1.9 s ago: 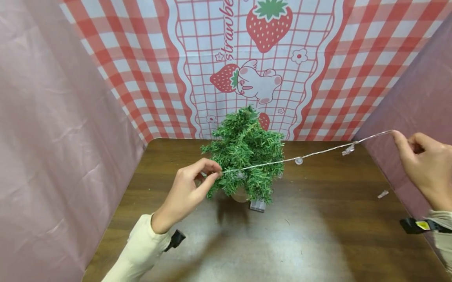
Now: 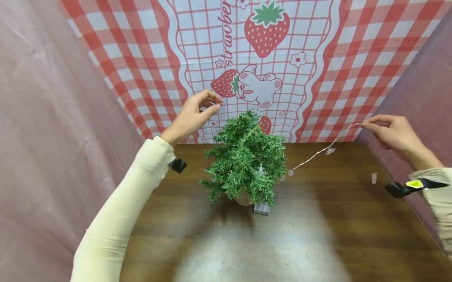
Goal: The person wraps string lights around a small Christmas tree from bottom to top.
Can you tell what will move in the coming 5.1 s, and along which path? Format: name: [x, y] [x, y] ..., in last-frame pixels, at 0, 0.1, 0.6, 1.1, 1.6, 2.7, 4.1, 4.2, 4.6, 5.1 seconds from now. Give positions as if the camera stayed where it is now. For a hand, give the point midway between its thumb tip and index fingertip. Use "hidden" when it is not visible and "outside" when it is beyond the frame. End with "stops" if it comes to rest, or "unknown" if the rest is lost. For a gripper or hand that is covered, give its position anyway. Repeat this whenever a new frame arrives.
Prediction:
clear string lights: [311, 159] [310, 156] [303, 146] [296, 133] [282, 106] [262, 96] [249, 103] [247, 101] [242, 106] [235, 106]
left hand: [226, 105] [227, 104] [236, 95] [249, 92] [261, 82] [264, 89] [228, 98] [227, 100] [226, 108] [221, 109]
right hand: [364, 125] [360, 124] [341, 104] [316, 88] [289, 86] [277, 100] [295, 96] stops

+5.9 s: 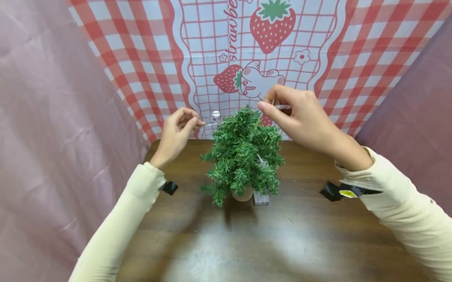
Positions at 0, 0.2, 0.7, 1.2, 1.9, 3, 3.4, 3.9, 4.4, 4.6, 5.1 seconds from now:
clear string lights: [217, 117] [216, 124] [240, 141] [250, 141] [254, 145] [283, 129] [279, 124] [278, 122] [266, 110] [256, 102] [234, 96]
left hand: [203, 119] [201, 128] [207, 147] [221, 147] [230, 148] [230, 149] [223, 137] [214, 126] [207, 110] [210, 109] [216, 104]
right hand: [267, 109] [269, 117] [291, 138] [309, 137] [325, 137] [323, 89] [327, 81] [317, 86] [275, 83] [262, 81] [235, 91]

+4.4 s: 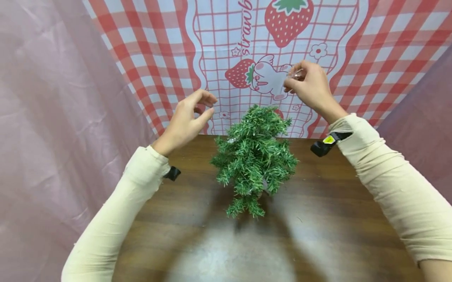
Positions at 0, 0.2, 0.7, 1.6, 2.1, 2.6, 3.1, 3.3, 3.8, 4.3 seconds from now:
clear string lights: [280, 107] [270, 99] [249, 92] [242, 104] [248, 111] [261, 98] [274, 101] [275, 105] [275, 104] [278, 107]
left hand: [220, 106] [223, 105] [230, 101] [241, 101] [249, 105] [265, 101] [273, 105] [273, 108] [272, 110] [273, 112]
right hand: [290, 79] [277, 77] [250, 87] [245, 97] [247, 113] [263, 98] [282, 101] [284, 104] [284, 100] [285, 105]

